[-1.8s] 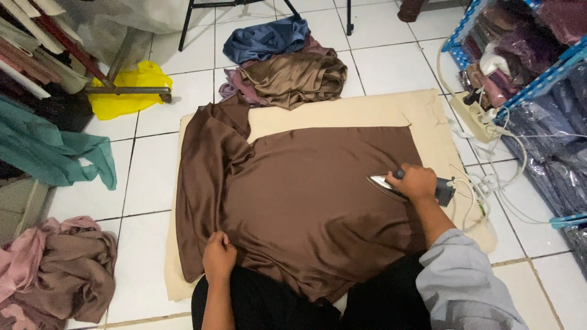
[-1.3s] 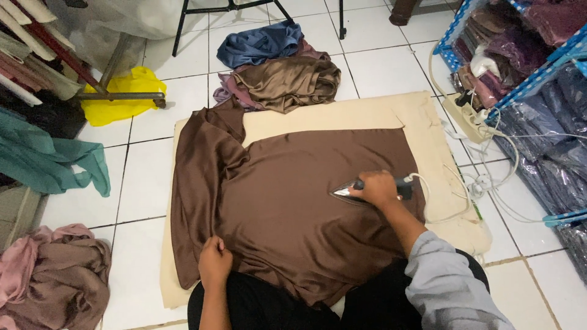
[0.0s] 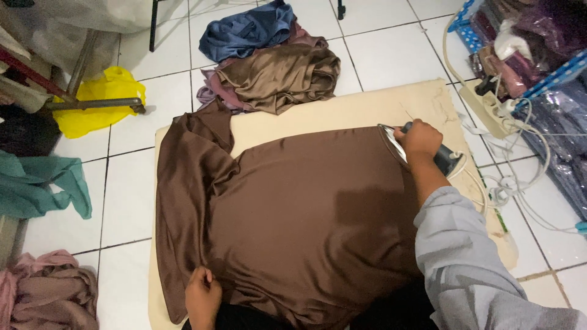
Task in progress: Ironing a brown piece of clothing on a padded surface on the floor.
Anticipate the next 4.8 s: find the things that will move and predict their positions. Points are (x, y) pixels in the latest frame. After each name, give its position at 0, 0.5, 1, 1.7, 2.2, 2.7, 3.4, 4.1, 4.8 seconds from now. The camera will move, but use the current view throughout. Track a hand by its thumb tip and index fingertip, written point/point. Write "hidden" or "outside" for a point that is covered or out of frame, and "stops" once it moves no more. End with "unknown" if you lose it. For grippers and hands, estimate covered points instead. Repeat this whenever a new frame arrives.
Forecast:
dark grey electric iron: (419, 148) (443, 191) (380, 210) (272, 201) (308, 191) (414, 196) (325, 210) (303, 215) (417, 206)
right hand: (399, 129)/(416, 134) (420, 171)/(439, 179) (357, 204)/(375, 200) (246, 202)/(260, 192) (283, 188)/(297, 183) (389, 181)/(411, 181) (299, 208)/(314, 202) (276, 213)/(291, 205) (396, 190)/(415, 193)

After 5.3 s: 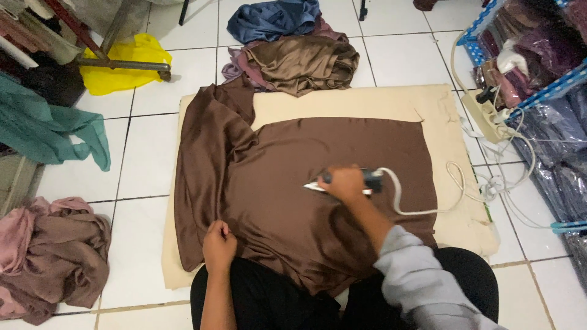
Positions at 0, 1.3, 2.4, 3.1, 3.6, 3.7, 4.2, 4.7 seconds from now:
dark grey electric iron: (344, 183) (413, 181) (329, 166) (424, 170) (337, 167) (313, 171) (302, 174) (404, 166)
right hand: (322, 178)/(335, 177) (395, 166)/(411, 169) (306, 161)/(317, 158) (407, 154)/(424, 158) (316, 160)/(327, 161) (291, 167)/(304, 165) (278, 172)/(289, 167) (386, 153)/(401, 154)

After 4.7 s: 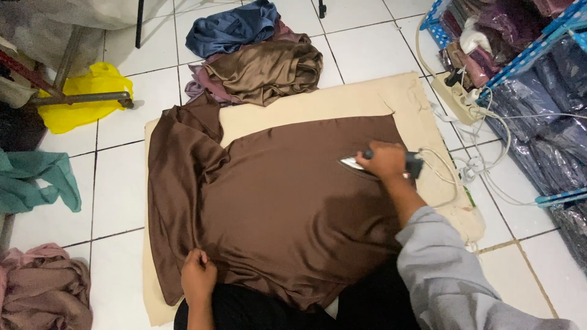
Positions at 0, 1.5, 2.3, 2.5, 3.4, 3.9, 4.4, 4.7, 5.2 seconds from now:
dark grey electric iron: (382, 165) (344, 155) (331, 152) (280, 186) (383, 187) (284, 213) (313, 201) (387, 189) (337, 196)
right hand: (361, 153)/(377, 153) (322, 145)/(335, 144) (306, 149)/(318, 148) (255, 187)/(264, 184) (364, 172)/(379, 174) (259, 213)/(270, 208) (289, 194)/(302, 193) (368, 173)/(383, 176) (314, 189)/(329, 187)

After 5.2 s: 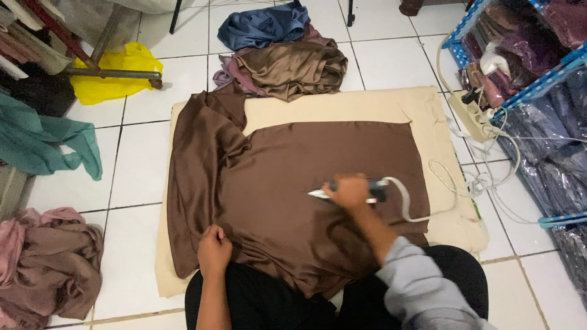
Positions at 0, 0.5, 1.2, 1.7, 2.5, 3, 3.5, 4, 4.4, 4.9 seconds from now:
dark grey electric iron: (349, 192) (278, 200) (399, 182) (308, 187) (370, 178) (383, 180) (276, 194) (365, 176) (399, 182) (276, 192)
right hand: (327, 184)/(341, 183) (253, 199)/(264, 194) (384, 165)/(396, 170) (288, 181)/(300, 181) (350, 166)/(365, 169) (366, 164)/(379, 164) (252, 192)/(260, 189) (343, 166)/(357, 167) (384, 166)/(396, 170) (251, 191)/(262, 184)

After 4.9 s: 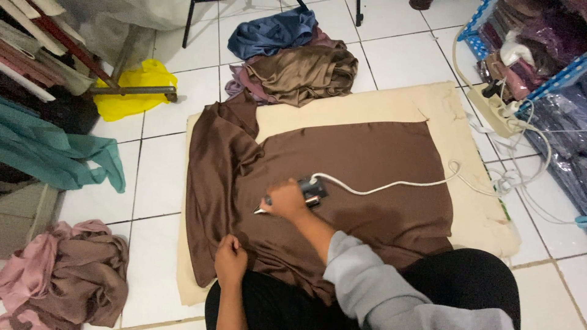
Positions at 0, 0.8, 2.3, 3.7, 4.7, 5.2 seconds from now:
dark grey electric iron: (290, 199) (429, 182) (420, 179) (351, 187) (297, 200) (350, 184)
right hand: (265, 198)/(275, 191) (410, 166)/(424, 169) (400, 163)/(416, 166) (329, 182)/(339, 179) (270, 201)/(281, 196) (326, 180)/(339, 175)

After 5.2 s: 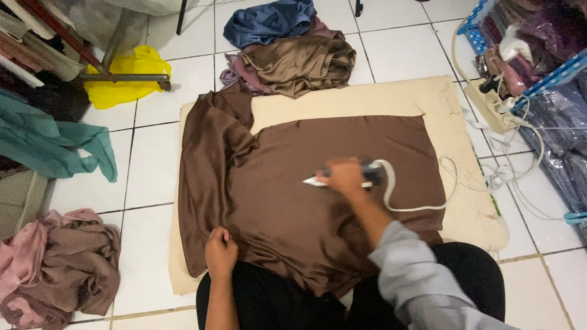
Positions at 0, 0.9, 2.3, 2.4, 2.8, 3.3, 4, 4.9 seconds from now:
dark grey electric iron: (343, 177) (321, 178) (381, 155) (352, 155) (281, 172) (396, 153) (306, 201) (434, 194)
right hand: (319, 172)/(332, 168) (299, 173)/(314, 174) (363, 143)/(375, 143) (332, 145)/(344, 145) (257, 167)/(268, 163) (376, 135)/(390, 139) (283, 198)/(299, 204) (412, 183)/(430, 186)

